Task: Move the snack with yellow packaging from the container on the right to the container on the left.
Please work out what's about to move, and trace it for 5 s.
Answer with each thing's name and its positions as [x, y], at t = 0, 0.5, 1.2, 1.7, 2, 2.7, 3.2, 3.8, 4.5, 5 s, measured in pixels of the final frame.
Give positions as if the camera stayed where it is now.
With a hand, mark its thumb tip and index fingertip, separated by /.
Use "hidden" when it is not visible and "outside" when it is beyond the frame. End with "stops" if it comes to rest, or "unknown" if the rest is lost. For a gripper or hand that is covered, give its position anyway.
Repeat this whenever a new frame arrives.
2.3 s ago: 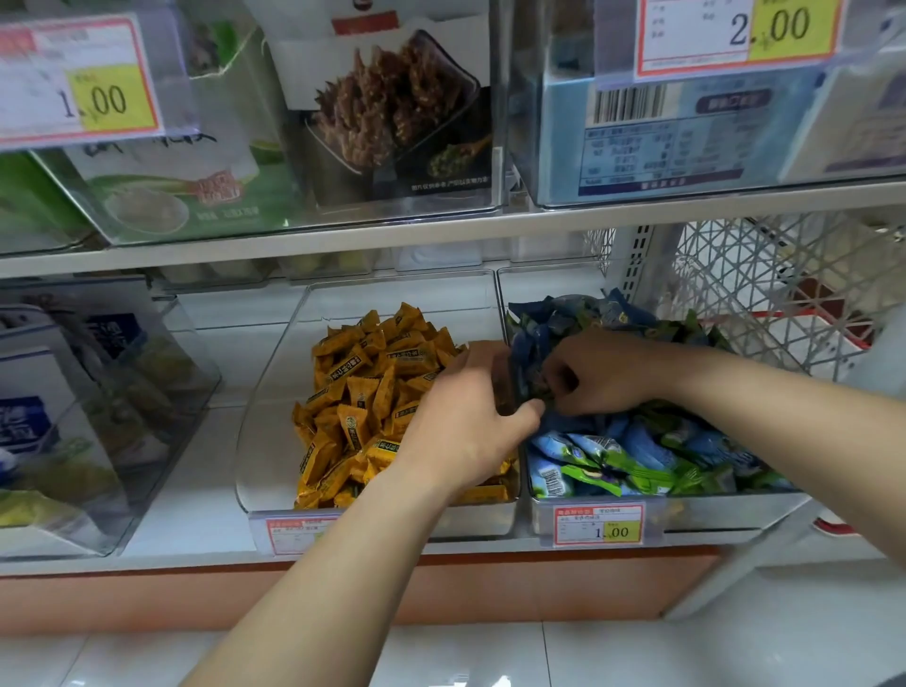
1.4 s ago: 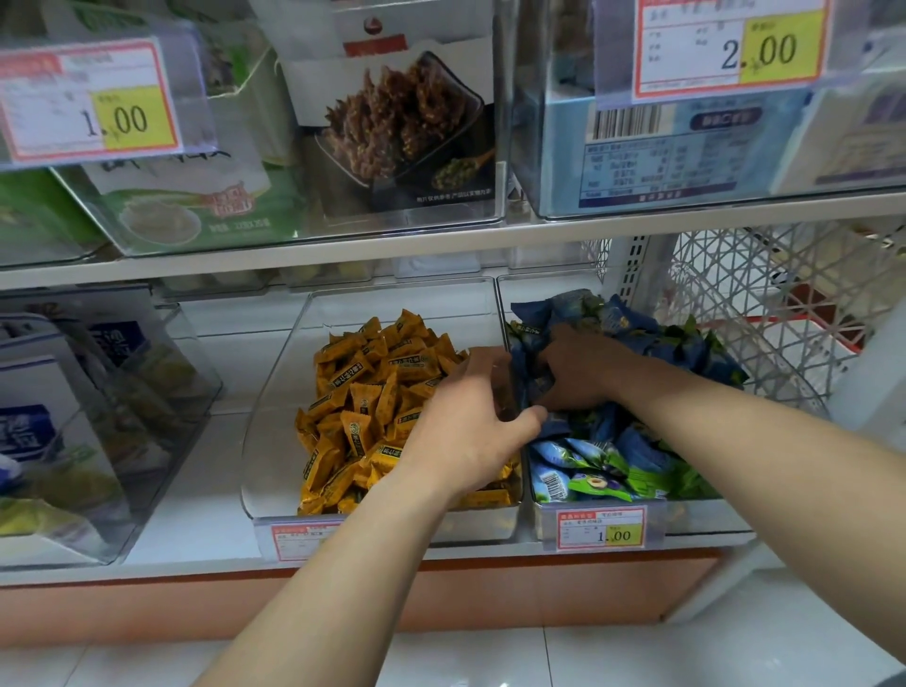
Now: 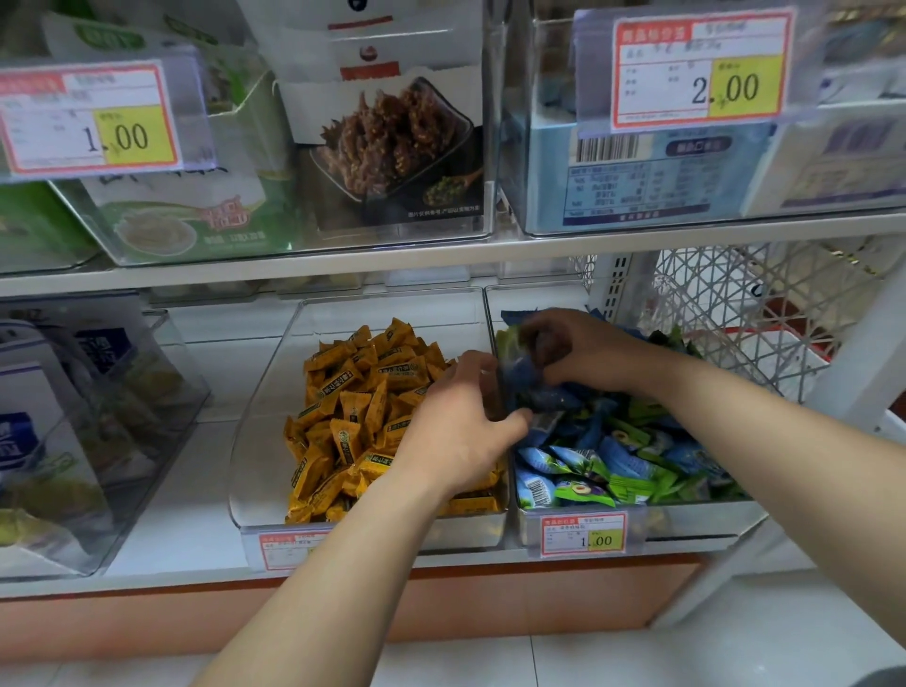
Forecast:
yellow snack packet: hidden [537, 359] [464, 365] [464, 365] [464, 365] hidden hidden hidden hidden hidden
yellow snack packet: hidden hidden hidden hidden hidden [570, 360] [447, 366] hidden hidden hidden
yellow snack packet: hidden hidden hidden hidden hidden hidden hidden hidden [542, 330] [480, 346]
blue and green snack packet: hidden hidden hidden hidden hidden hidden hidden hidden [573, 325] [608, 357]
left hand: [532, 409]/[502, 366] [533, 386]/[508, 334] [526, 405]/[503, 383] [524, 405]/[507, 387] [523, 403]/[503, 386] [529, 399]/[512, 386] [456, 372]/[446, 342] [512, 391]/[509, 378] [534, 368]/[506, 299] [474, 346]/[468, 322]
right hand: [537, 381]/[517, 340] [533, 360]/[534, 333] [500, 347]/[506, 340] [514, 370]/[517, 357] [514, 359]/[516, 369] [555, 377]/[549, 342] [518, 316]/[514, 322] [495, 374]/[513, 359] [532, 350]/[529, 334] [569, 391]/[565, 350]

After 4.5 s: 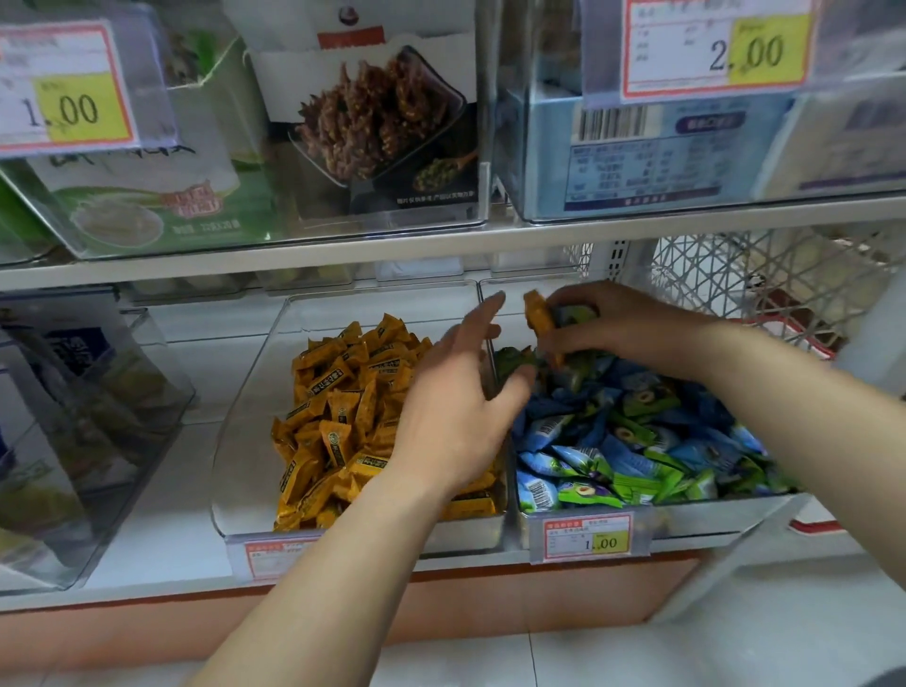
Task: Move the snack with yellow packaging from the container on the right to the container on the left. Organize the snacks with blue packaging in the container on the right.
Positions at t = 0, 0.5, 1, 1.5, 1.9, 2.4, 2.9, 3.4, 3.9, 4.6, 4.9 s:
yellow snack packet: [541, 324] [475, 342] hidden hidden hidden hidden hidden hidden hidden hidden hidden
yellow snack packet: hidden hidden hidden [548, 360] [559, 359] [486, 353] hidden hidden hidden hidden hidden
bunch of blue and green snack packets: hidden hidden hidden hidden hidden [600, 341] [600, 342] [582, 341] [570, 332] [609, 353] [609, 373]
blue and green snack packet: [573, 319] [609, 352] hidden hidden hidden hidden hidden hidden hidden hidden hidden
left hand: [533, 364]/[503, 293] [470, 342]/[463, 317] [516, 384]/[495, 353] [507, 384]/[488, 354] [560, 367]/[554, 331] [506, 370]/[484, 336] [584, 326]/[532, 335] [604, 327]/[569, 354] [589, 321]/[557, 328] [604, 369]/[582, 345] [601, 414]/[572, 375]
right hand: [530, 346]/[527, 328] [569, 387]/[564, 345] [537, 366]/[529, 356] [536, 369]/[544, 356] [566, 357]/[564, 350] [618, 364]/[647, 315] [586, 377]/[617, 326] [578, 376]/[584, 345] [580, 377]/[578, 328] [629, 406]/[607, 350] [641, 371]/[638, 323]

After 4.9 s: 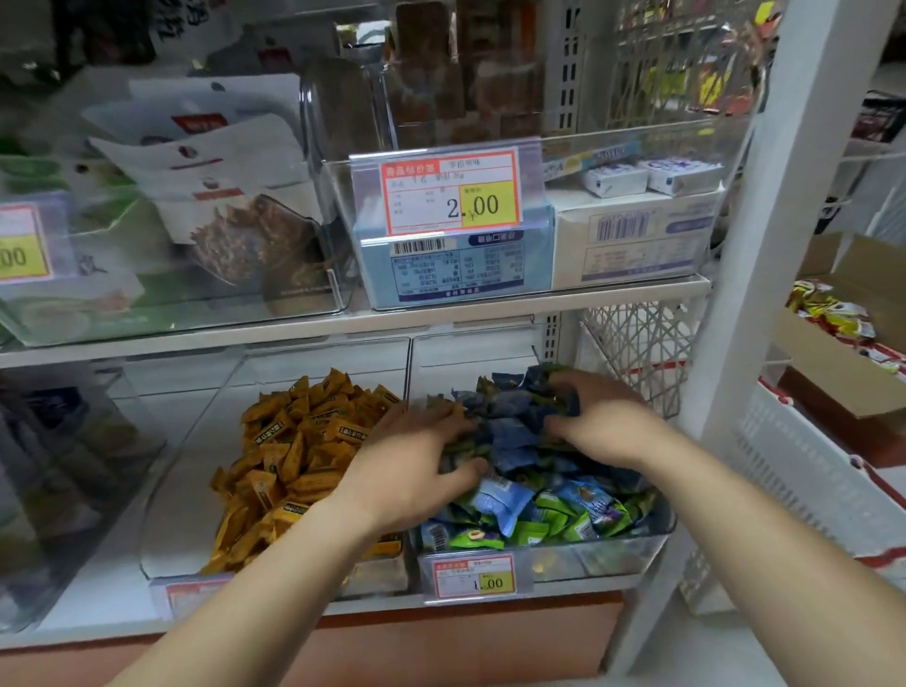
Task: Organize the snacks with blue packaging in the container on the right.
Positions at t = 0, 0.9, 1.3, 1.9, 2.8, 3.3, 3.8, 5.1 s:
yellow snack packet: hidden [455, 416] [456, 416] [455, 417] [494, 418] [347, 409] hidden hidden
left hand: [485, 460]/[475, 425] [483, 459]/[472, 425] [484, 460]/[474, 429] [483, 457]/[474, 432] [492, 429]/[484, 402] [374, 414]/[353, 389] [425, 447]/[409, 403] [503, 495]/[492, 471]
right hand: [539, 419]/[543, 375] [474, 393]/[491, 395] [472, 402]/[488, 407] [486, 410]/[481, 375] [516, 378]/[511, 393] [519, 424]/[507, 403] [455, 405]/[444, 406] [499, 466]/[493, 412]

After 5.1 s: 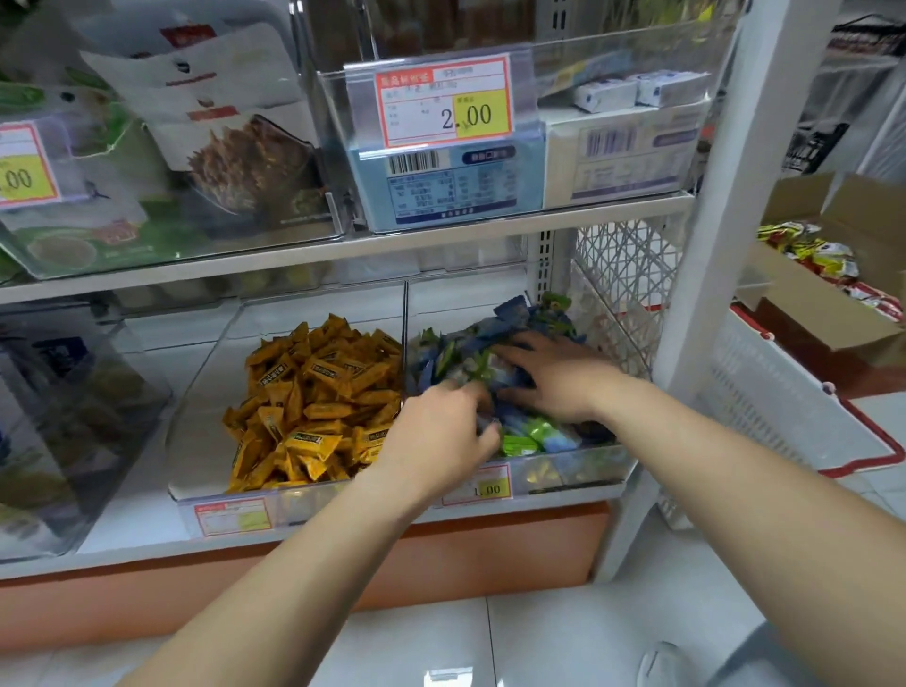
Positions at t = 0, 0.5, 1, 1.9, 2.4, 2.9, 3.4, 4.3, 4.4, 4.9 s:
yellow snack packet: hidden hidden hidden hidden hidden hidden [519, 408] [483, 373] [474, 371] [490, 385]
pair of yellow snack packets: hidden hidden hidden hidden [549, 449] [550, 441] [564, 434] [544, 401] [544, 381] [542, 359]
left hand: [500, 415]/[489, 396] [525, 396]/[516, 365] [524, 418]/[534, 404] [520, 403]/[532, 404] [547, 482]/[536, 422] [557, 484]/[537, 430] [541, 418]/[516, 437] [499, 374]/[494, 361] [487, 368]/[486, 354] [537, 385]/[517, 369]
right hand: [495, 394]/[488, 346] [527, 353]/[521, 326] [555, 431]/[549, 424] [555, 381]/[545, 376] [587, 470]/[563, 454] [559, 469]/[543, 439] [564, 457]/[539, 429] [538, 391]/[553, 391] [543, 376]/[553, 375] [536, 350]/[539, 339]

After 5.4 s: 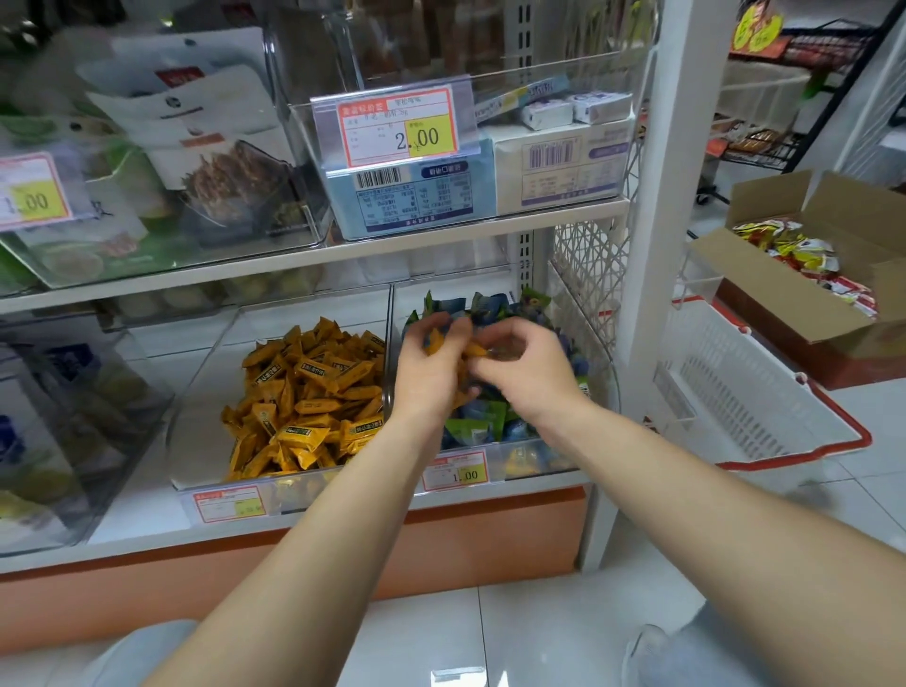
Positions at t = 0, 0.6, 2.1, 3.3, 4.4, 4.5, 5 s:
pair of yellow snack packets: [471, 365] [354, 373] hidden hidden hidden hidden hidden
handful of yellow snack packets: hidden hidden [508, 455] [488, 434] [477, 373] [478, 373] [464, 367]
left hand: [459, 319]/[451, 315] [363, 379]/[355, 350] [509, 488]/[508, 424] [498, 455]/[504, 434] [470, 354]/[485, 364] [473, 358]/[484, 358] [482, 353]/[472, 347]
right hand: [471, 370]/[472, 341] [515, 405]/[506, 409] [527, 473]/[516, 439] [523, 469]/[512, 447] [505, 363]/[500, 353] [501, 369]/[502, 355] [483, 369]/[478, 362]

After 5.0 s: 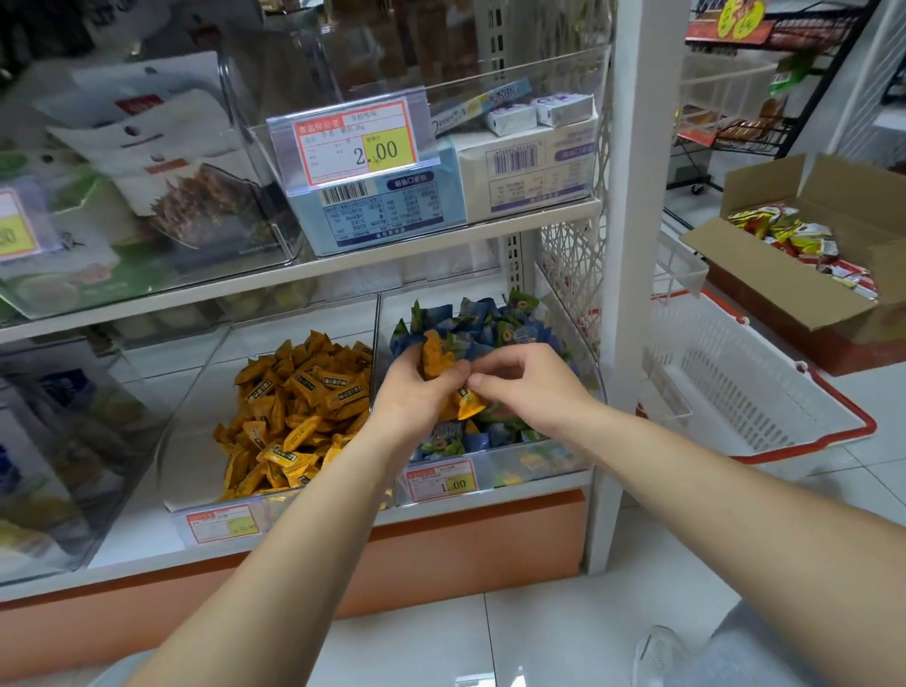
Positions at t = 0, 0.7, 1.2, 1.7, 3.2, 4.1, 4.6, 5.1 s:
handful of yellow snack packets: [449, 375] [351, 378] hidden hidden hidden hidden hidden hidden
blue and green snack packet: hidden [565, 436] [573, 423] [565, 411] [528, 394] [528, 394] [528, 394] hidden
yellow snack packet: hidden hidden hidden hidden [504, 468] [504, 468] [497, 452] [515, 385]
left hand: [467, 360]/[456, 355] [373, 380]/[361, 345] [582, 429]/[566, 406] [580, 438]/[580, 414] [496, 492]/[497, 444] [494, 504]/[485, 446] [494, 490]/[487, 444] [511, 490]/[495, 453]
right hand: [468, 377]/[462, 370] [553, 441]/[543, 424] [600, 419]/[626, 449] [589, 410]/[622, 449] [536, 494]/[527, 447] [514, 502]/[486, 463] [500, 495]/[488, 459] [482, 398]/[524, 406]

